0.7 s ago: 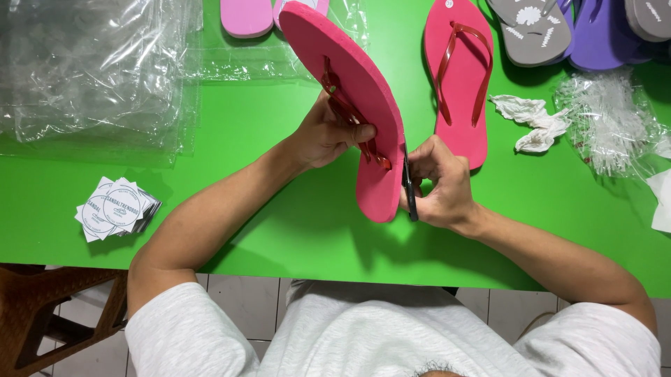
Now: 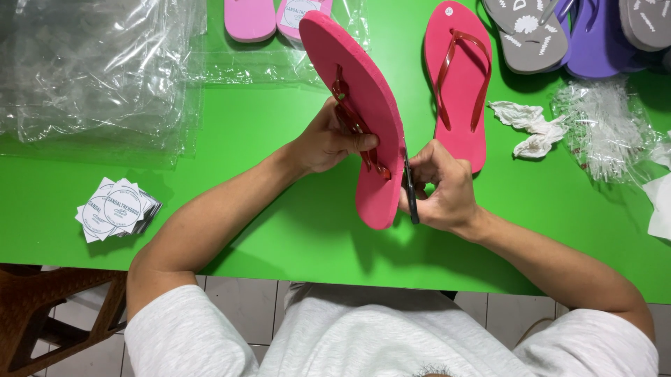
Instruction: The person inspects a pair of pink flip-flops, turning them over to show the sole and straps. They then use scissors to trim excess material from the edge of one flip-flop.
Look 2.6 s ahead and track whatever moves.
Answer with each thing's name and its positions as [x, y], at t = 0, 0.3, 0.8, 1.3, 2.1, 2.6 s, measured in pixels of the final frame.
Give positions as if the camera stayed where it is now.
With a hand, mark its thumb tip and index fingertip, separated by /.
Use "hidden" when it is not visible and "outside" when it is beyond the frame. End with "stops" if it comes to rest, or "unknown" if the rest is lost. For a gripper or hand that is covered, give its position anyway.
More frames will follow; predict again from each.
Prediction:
pink flip-flop with red straps: [369, 117] [371, 116] [373, 116] [378, 119] [377, 128] [374, 141]
left hand: [382, 144]/[390, 114] [383, 143]/[391, 119] [387, 145]/[393, 124] [384, 150]/[393, 126] [381, 134]/[381, 100] [377, 146]/[379, 116]
right hand: [400, 184]/[410, 166] [404, 178]/[414, 166] [404, 177]/[416, 163] [400, 178]/[413, 160] [398, 176]/[411, 157] [386, 186]/[407, 166]

